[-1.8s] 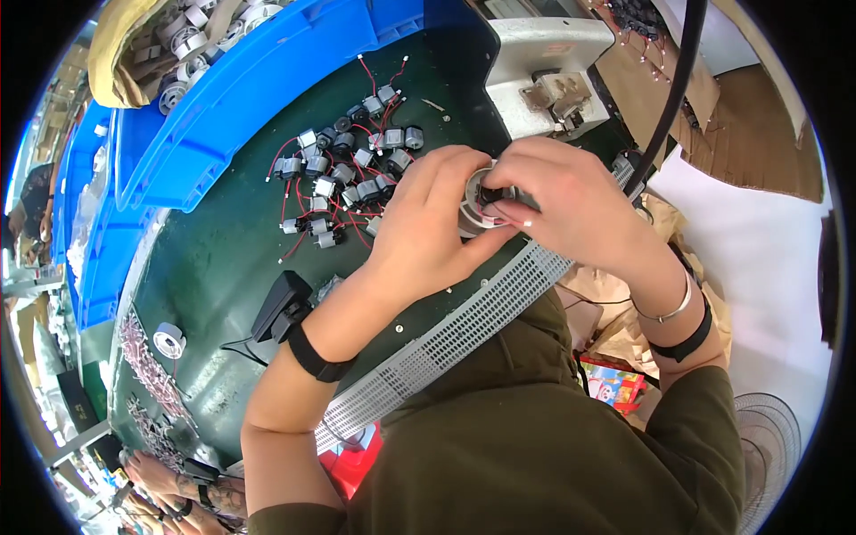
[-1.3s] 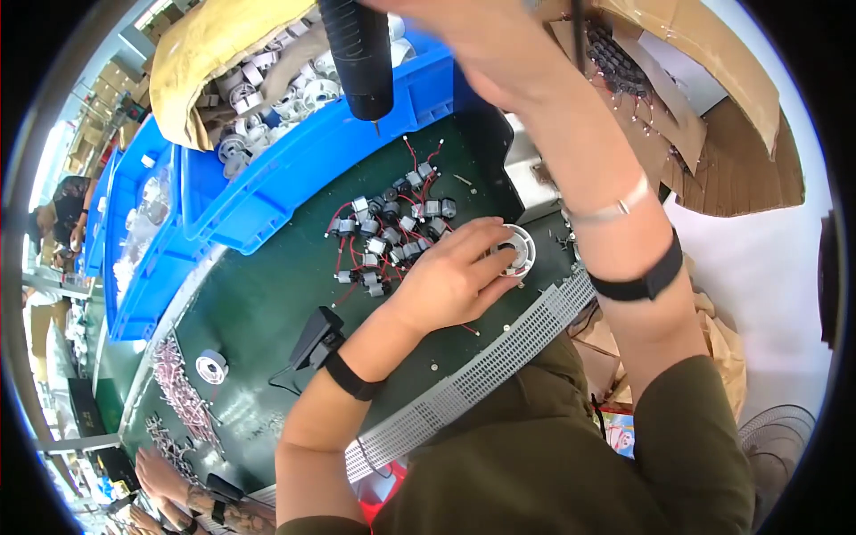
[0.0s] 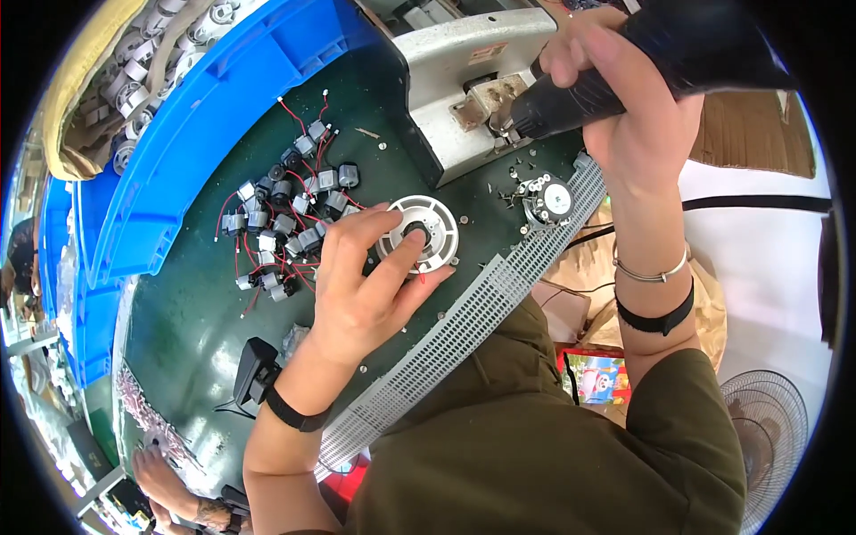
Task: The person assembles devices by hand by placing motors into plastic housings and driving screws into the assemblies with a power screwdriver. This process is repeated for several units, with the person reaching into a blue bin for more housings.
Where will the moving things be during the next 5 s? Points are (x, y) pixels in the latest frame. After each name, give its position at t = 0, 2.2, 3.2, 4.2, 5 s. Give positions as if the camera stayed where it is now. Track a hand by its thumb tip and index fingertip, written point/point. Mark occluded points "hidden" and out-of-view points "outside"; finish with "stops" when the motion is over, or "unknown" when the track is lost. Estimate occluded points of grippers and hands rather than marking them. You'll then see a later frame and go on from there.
black power screwdriver: (642, 70) outside outside (146, 64) (642, 50)
white round plastic housing: (419, 235) (144, 341) (159, 417) stops
white round plastic housing: hidden hidden (308, 203) (424, 228) (420, 234)
small motor with red wires: hidden hidden (381, 216) (427, 227) (420, 233)
left hand: (433, 268)/(420, 237) (168, 336)/(136, 316) (285, 202)/(270, 165) (414, 301)/(354, 228) (412, 279)/(416, 238)
right hand: (576, 35)/outside (235, 97)/(255, 32) (384, 259)/(325, 162) outside (566, 9)/outside

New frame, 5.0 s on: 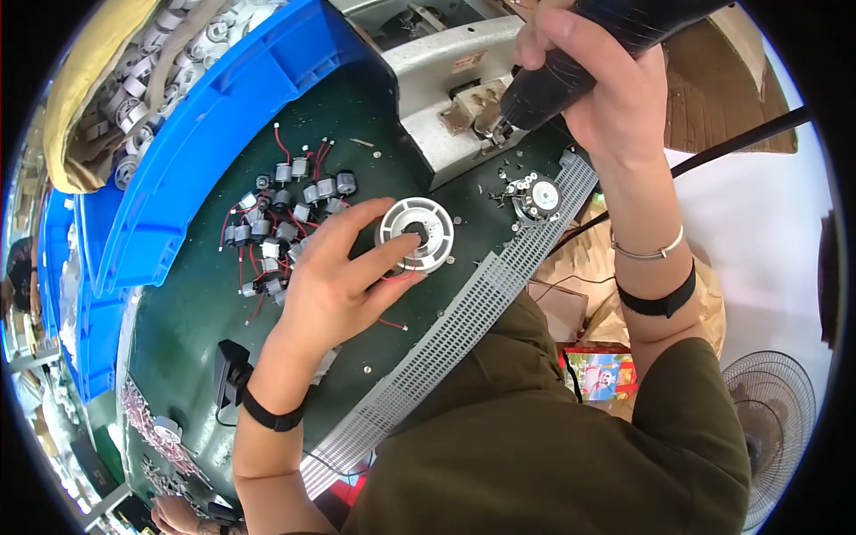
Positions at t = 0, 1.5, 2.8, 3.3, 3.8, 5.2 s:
black power screwdriver: (602, 47) (592, 66) (522, 105) (528, 109) (533, 13) (265, 20)
white round plastic housing: (416, 235) (414, 238) (427, 227) (430, 229) (352, 227) hidden
small motor with red wires: (416, 234) (414, 236) (424, 226) (427, 227) (351, 222) hidden
left hand: (411, 279)/(412, 239) (416, 274)/(417, 240) (436, 264)/(423, 235) (438, 267)/(427, 237) (369, 248)/(325, 215) (243, 246)/(213, 171)
right hand: (534, 17)/outside (536, 35)/outside (438, 113)/(452, 125) (400, 139)/outside outside (388, 361)/(345, 350)

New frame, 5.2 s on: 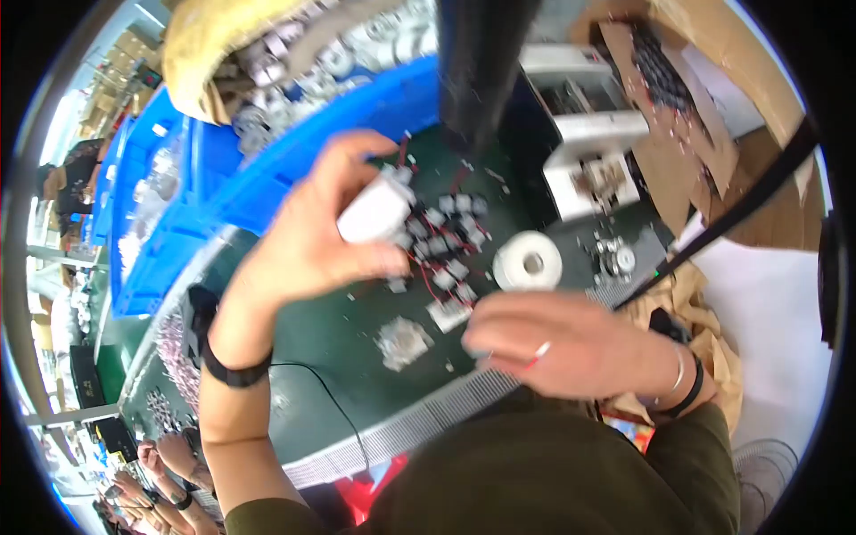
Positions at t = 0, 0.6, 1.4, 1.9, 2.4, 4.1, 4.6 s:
black power screwdriver: (481, 60) (481, 60) (481, 60) (481, 74) (682, 161) hidden hidden
white round plastic housing: (374, 211) (545, 272) (530, 269) (544, 267) (548, 265) (533, 265) (538, 262)
small motor with red wires: (479, 350) (555, 243) (531, 262) (538, 262) (524, 269) (533, 262) (540, 261)
left hand: (411, 230)/(394, 159) (543, 296)/(532, 229) (520, 300)/(529, 212) (530, 297)/(539, 265) (520, 297)/(526, 268) (529, 292)/(533, 263) (534, 295)/(536, 262)
right hand: (497, 356)/(478, 335) (563, 259)/(556, 225) (569, 259)/(546, 232) outside (690, 117)/(690, 78) unknown

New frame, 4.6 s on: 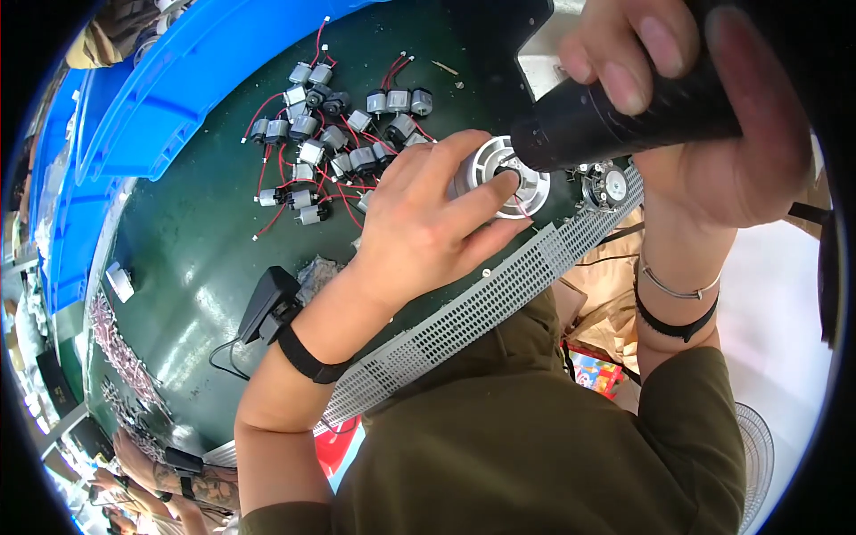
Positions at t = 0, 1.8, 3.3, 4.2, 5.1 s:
black power screwdriver: hidden outside outside (725, 87) (693, 89)
white round plastic housing: (508, 177) hidden (120, 330) stops
white round plastic housing: hidden outside (494, 178) (494, 179) (481, 183)
small motor with red wires: hidden (395, 188) (508, 175) (494, 178) (481, 181)
left hand: (499, 221)/(503, 177) outside (497, 219)/(484, 143) (481, 219)/(491, 177) (475, 223)/(486, 181)

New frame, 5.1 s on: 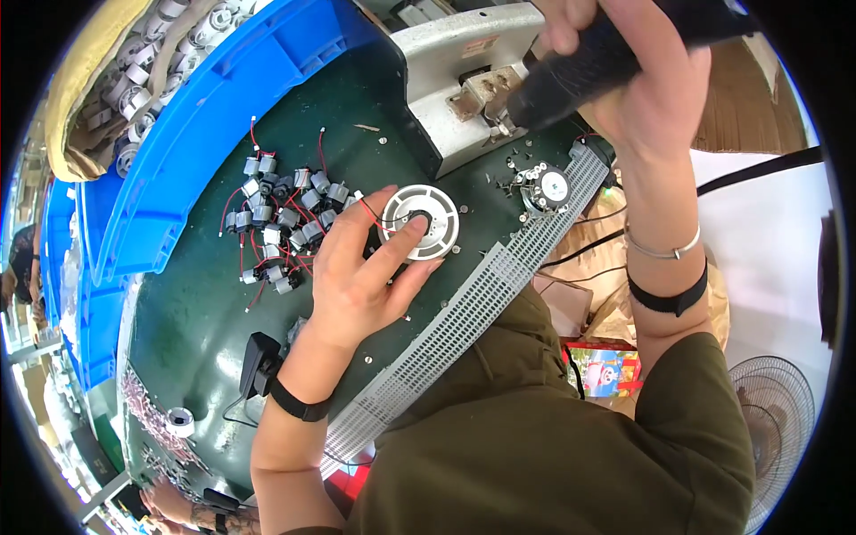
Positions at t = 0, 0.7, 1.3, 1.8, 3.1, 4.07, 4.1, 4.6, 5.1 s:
black power screwdriver: (609, 56) (555, 92) (548, 111) (548, 123) (492, 17) stops
white round plastic housing: (420, 223) (421, 222) (424, 220) (428, 220) hidden (136, 385) stops
small motor with red wires: (420, 221) (428, 214) (432, 213) (438, 213) hidden hidden hidden hidden hidden
small motor with red wires: hidden hidden hidden hidden (325, 175) (483, 173) (480, 178) (430, 219) (430, 214)
left hand: (427, 259)/(420, 221) (437, 252)/(428, 221) (440, 254)/(430, 220) (439, 255)/(430, 219) (149, 141)/(153, 112) (462, 248)/(458, 181) (463, 250)/(449, 172) (447, 255)/(412, 165) (457, 262)/(409, 156)

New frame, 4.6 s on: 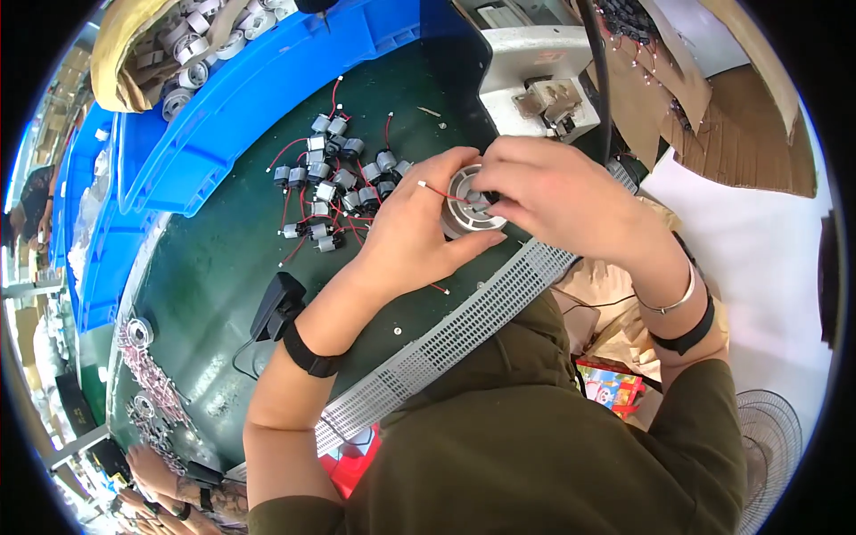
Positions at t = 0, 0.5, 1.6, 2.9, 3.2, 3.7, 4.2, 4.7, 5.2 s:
black power screwdriver: (316, 5) (316, 5) (653, 73) (607, 91) (609, 90) (606, 72) outside stops
white round plastic housing: (475, 201) (480, 196) (470, 205) (482, 198) (481, 201) (476, 198) (160, 338) hidden hidden
small motor with red wires: hidden hidden hidden hidden hidden hidden hidden (335, 178) (332, 265)
left hand: (488, 237)/(471, 149) (497, 245)/(470, 140) (472, 242)/(469, 206) (484, 238)/(479, 202) (488, 238)/(482, 204) (487, 234)/(474, 190) (136, 314)/(107, 304) (181, 133)/(198, 107) (196, 131)/(200, 103)
right hand: (499, 211)/(487, 187) (505, 122)/(501, 72) (649, 21)/outside (578, 24)/outside (516, 43)/outside (631, 48)/outside (352, 194)/(326, 190) (363, 199)/(351, 189) (354, 273)/(334, 261)

